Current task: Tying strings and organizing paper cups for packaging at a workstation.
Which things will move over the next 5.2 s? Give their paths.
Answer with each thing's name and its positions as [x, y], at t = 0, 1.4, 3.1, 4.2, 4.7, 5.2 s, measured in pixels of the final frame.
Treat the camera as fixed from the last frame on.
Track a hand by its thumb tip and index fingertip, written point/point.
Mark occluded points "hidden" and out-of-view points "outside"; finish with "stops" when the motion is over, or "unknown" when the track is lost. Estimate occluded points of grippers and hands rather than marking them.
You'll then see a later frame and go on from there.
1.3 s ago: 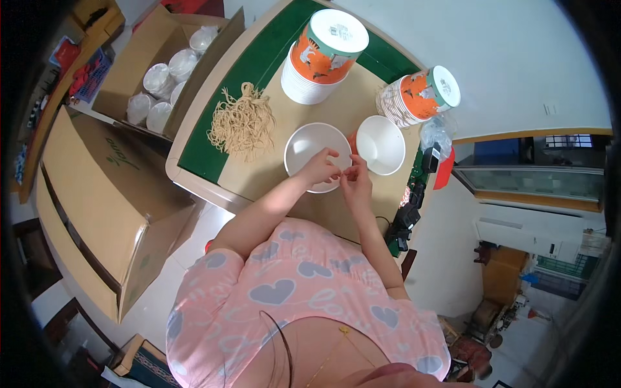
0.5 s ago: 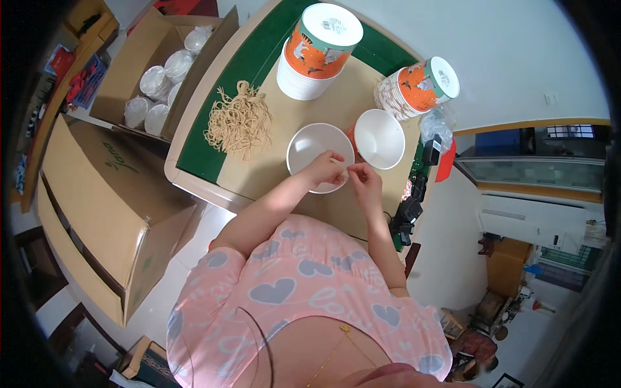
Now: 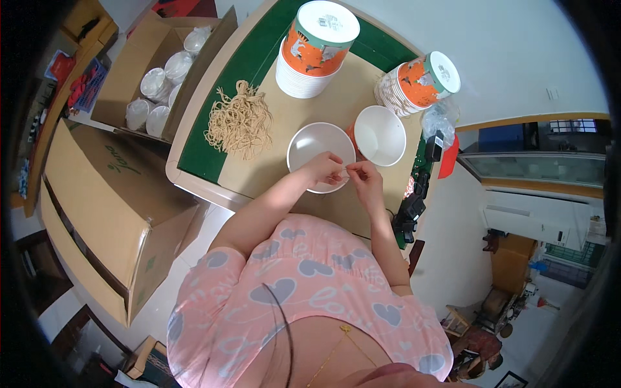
beige string: [345, 169] [350, 172] [343, 181] [341, 176] [341, 175] [337, 178]
left hand: [342, 171]/[341, 161] [347, 175]/[345, 175] [342, 178]/[340, 179] [339, 176]/[337, 172] [339, 177]/[336, 174] [331, 171]/[329, 170]
right hand: [351, 171]/[350, 168] [355, 176]/[353, 165] [346, 183]/[349, 181] [346, 179]/[343, 177] stops

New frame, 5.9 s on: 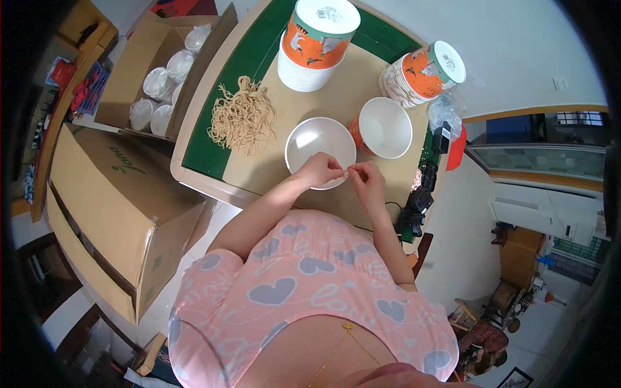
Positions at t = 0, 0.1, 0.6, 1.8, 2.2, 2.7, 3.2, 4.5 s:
beige string: [346, 172] [347, 173] [352, 168] [358, 166] [357, 167] [341, 163] [340, 167] [342, 171]
left hand: [343, 175]/[339, 173] [343, 177]/[338, 175] [347, 168]/[347, 168] [349, 171]/[346, 171] [348, 171]/[345, 171] [341, 154]/[340, 163] [341, 156]/[342, 168] [347, 164]/[343, 168]
right hand: [352, 171]/[352, 169] [353, 170]/[353, 168] [357, 168]/[359, 163] [367, 168]/[368, 164] [365, 169]/[366, 166] [348, 172]/[351, 169] [343, 179]/[346, 177] [344, 177]/[347, 176]

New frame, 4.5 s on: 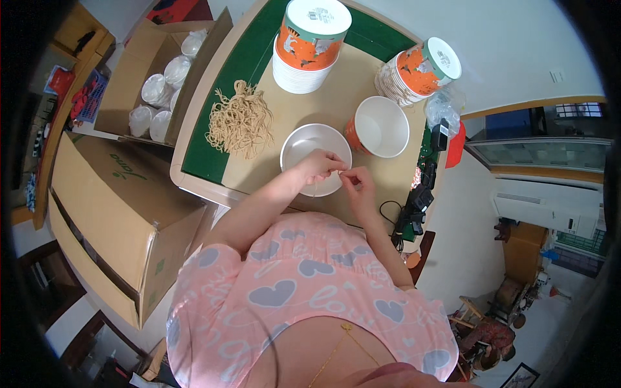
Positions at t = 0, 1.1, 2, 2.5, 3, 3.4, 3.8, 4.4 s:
left hand: [344, 164]/[340, 168] [340, 171]/[338, 167] [331, 163]/[329, 162] [328, 164]/[326, 159] [331, 168]/[329, 164] [330, 160]/[327, 160] [333, 169]/[334, 165] [330, 172]/[329, 166]
right hand: [342, 177]/[344, 176] [345, 172]/[342, 169] [338, 172]/[340, 164] [337, 172]/[339, 169] stops

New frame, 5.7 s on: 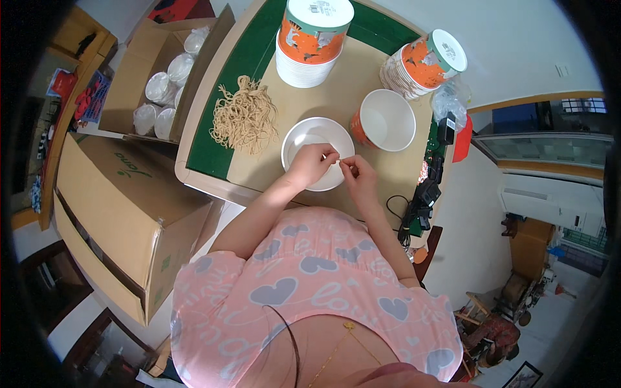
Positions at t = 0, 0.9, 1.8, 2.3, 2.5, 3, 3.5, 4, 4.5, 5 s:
orange paper cup with white interior: [317, 152] [316, 152] [318, 151] [320, 150] [319, 152] [321, 150] [328, 121] [325, 129] [322, 132] [321, 134]
beige string: [338, 161] [342, 158] [349, 165] [357, 170] [356, 171] [343, 162] [334, 127] [316, 111] [323, 174] [330, 148]
left hand: [336, 156]/[335, 155] [340, 150]/[338, 149] [344, 171]/[341, 175] [360, 183]/[353, 190] [364, 193]/[357, 198] [328, 171]/[326, 170] [316, 169]/[328, 165] [301, 135]/[307, 119] [301, 174]/[306, 169] [331, 178]/[338, 162]
right hand: [342, 165]/[345, 164] [346, 163]/[349, 163] [354, 169]/[355, 164] [356, 174]/[358, 167] [356, 174]/[358, 168] [363, 160]/[363, 158] [352, 100]/[349, 95] [332, 186]/[326, 185] [370, 169]/[366, 178] [347, 175]/[350, 169]

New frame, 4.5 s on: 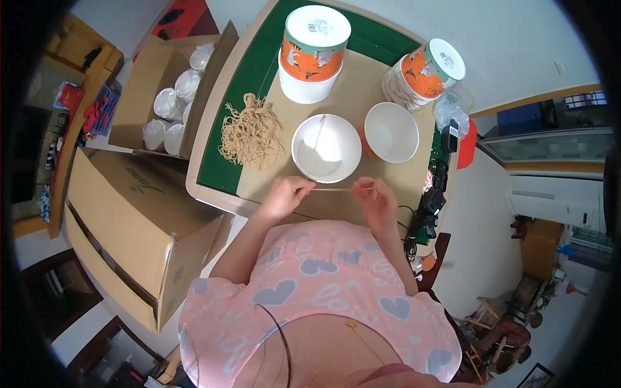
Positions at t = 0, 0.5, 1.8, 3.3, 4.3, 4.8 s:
beige string: [328, 189] [334, 165] [331, 133] [340, 161] [334, 153] [325, 144]
left hand: [308, 189]/[312, 185] [336, 193]/[342, 178] [334, 166]/[338, 156] [346, 197]/[344, 196] [352, 189]/[347, 189] [351, 176]/[353, 168]
right hand: [373, 184]/[369, 192] [351, 190]/[353, 184] [351, 161]/[351, 162] [348, 199]/[349, 196] [356, 193]/[354, 193] [362, 185]/[361, 185]

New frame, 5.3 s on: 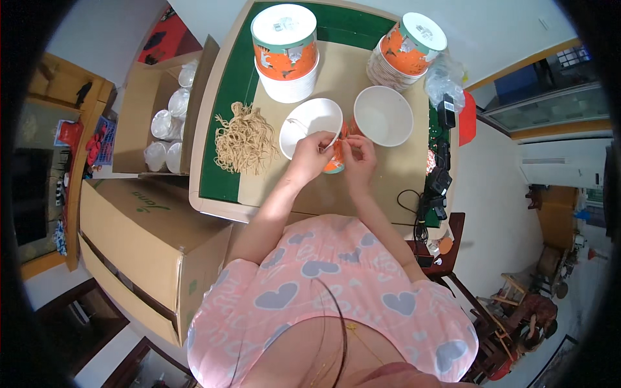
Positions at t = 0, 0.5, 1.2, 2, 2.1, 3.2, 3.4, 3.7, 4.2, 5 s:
orange paper cup with white interior: [313, 134] [320, 144] [317, 157] [330, 171] [332, 170] [327, 158] stops
beige string: [304, 127] [312, 139] [302, 156] [360, 174] [360, 180] [323, 154] stops
left hand: [331, 148]/[335, 137] [347, 162]/[351, 156] [344, 164]/[345, 162] [359, 179]/[357, 174] [353, 184]/[350, 178] [345, 180]/[343, 179] [346, 179]/[343, 178] [345, 180]/[342, 180] [346, 181]/[342, 180] [346, 190]/[343, 176]
right hand: [345, 144]/[347, 142] [355, 160]/[356, 158] [364, 160]/[364, 154] [363, 173]/[363, 174] [363, 178]/[364, 179] [368, 164]/[370, 156] [357, 178]/[356, 170] [362, 176]/[363, 176] [363, 172]/[364, 171] [354, 169]/[355, 167]

